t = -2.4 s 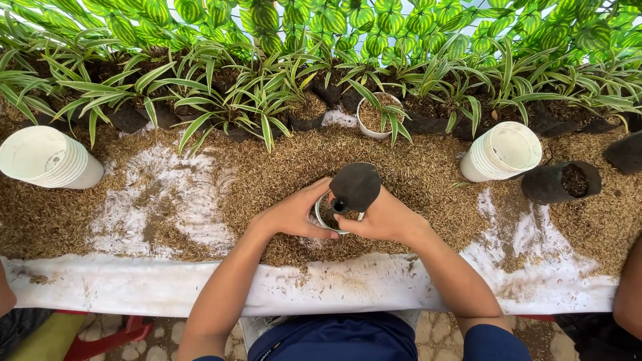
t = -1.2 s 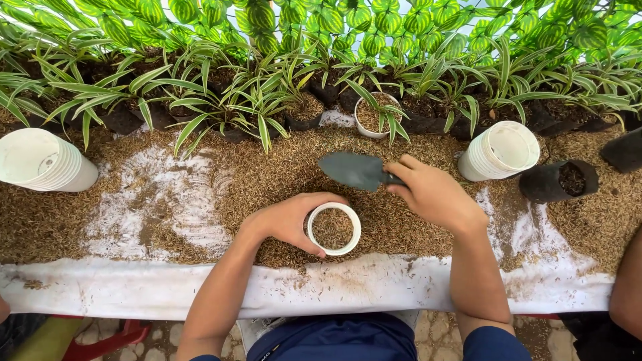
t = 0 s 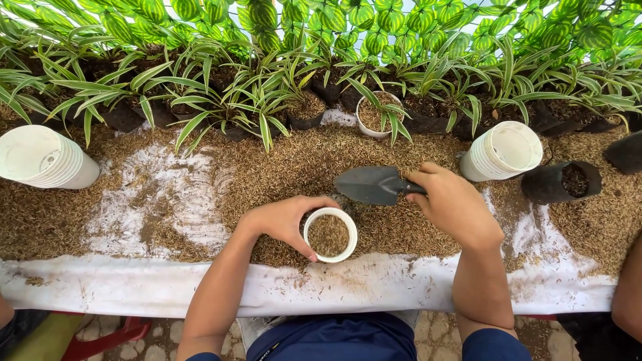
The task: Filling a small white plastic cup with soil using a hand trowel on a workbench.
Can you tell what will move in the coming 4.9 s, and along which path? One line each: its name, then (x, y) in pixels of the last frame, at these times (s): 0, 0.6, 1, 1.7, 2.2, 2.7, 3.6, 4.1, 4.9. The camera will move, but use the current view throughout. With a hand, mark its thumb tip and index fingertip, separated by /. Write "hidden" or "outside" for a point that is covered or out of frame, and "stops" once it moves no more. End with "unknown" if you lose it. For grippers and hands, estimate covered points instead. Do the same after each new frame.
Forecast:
small white plastic cup with soil: (329, 235) (327, 239) (334, 217) stops
dark hand trowel: (377, 186) (355, 185) (372, 181) (366, 187) (363, 187) (362, 191) (354, 190) (357, 188) (360, 186)
left hand: (312, 263)/(341, 212) (309, 267)/(343, 217) (321, 246)/(342, 188) (330, 250)/(344, 197) (332, 250)/(347, 190) (330, 251)/(345, 195) (330, 249)/(346, 190) (330, 251)/(339, 199) (331, 250)/(346, 192)
right hand: (412, 199)/(408, 186) (386, 196)/(381, 183) (403, 182)/(397, 167) (341, 216)/(338, 204) (337, 214)/(335, 208) (332, 214)/(335, 212) (336, 219)/(332, 214) (331, 210)/(338, 211) (340, 210)/(339, 207)

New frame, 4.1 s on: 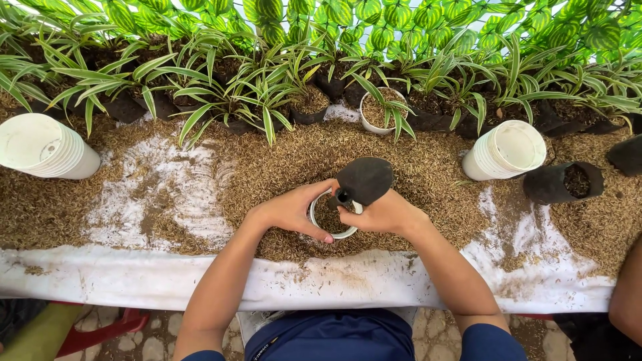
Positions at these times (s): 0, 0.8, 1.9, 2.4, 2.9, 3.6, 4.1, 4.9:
small white plastic cup with soil: (335, 214) (335, 213) (339, 208) (337, 204) (336, 203) (336, 199) stops
dark hand trowel: (360, 185) (364, 182) (365, 180) (368, 187) (368, 183) (375, 184) (378, 175) (365, 190)
left hand: (332, 246)/(342, 194) (333, 245)/(348, 188) (336, 245)/(340, 177) (338, 240)/(340, 177) (337, 238)/(340, 173) (331, 231)/(344, 166) (339, 234)/(342, 167) (331, 227)/(344, 167)
right hand: (333, 205)/(341, 207) (343, 206)/(342, 203) (343, 211)/(339, 203) (349, 207)/(338, 200) (342, 205)/(342, 197) (347, 204)/(342, 198) (347, 195)/(343, 186) (340, 207)/(340, 200)

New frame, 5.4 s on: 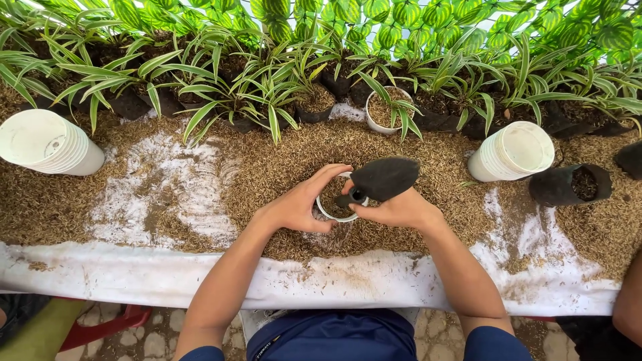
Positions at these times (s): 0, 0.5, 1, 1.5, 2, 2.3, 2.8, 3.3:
small white plastic cup with soil: (340, 198) (341, 200) (340, 200) (342, 199) (341, 202) (340, 203) (340, 210) (338, 221)
dark hand trowel: (378, 182) (380, 176) (385, 178) (380, 184) (383, 181) (382, 177) (377, 151) (373, 181)
left hand: (333, 226)/(352, 169) (330, 230)/(350, 185) (328, 234)/(345, 177) (328, 236)/(344, 174) (330, 235)/(346, 180) (330, 234)/(346, 180) (328, 238)/(348, 186) (321, 249)/(347, 197)
right hand: (346, 202)/(353, 203) (346, 196)/(355, 200) (348, 192)/(355, 193) (343, 199)/(351, 193) (352, 200)/(353, 193) (352, 199)/(349, 188) (406, 171)/(403, 152) (408, 183)/(400, 171)

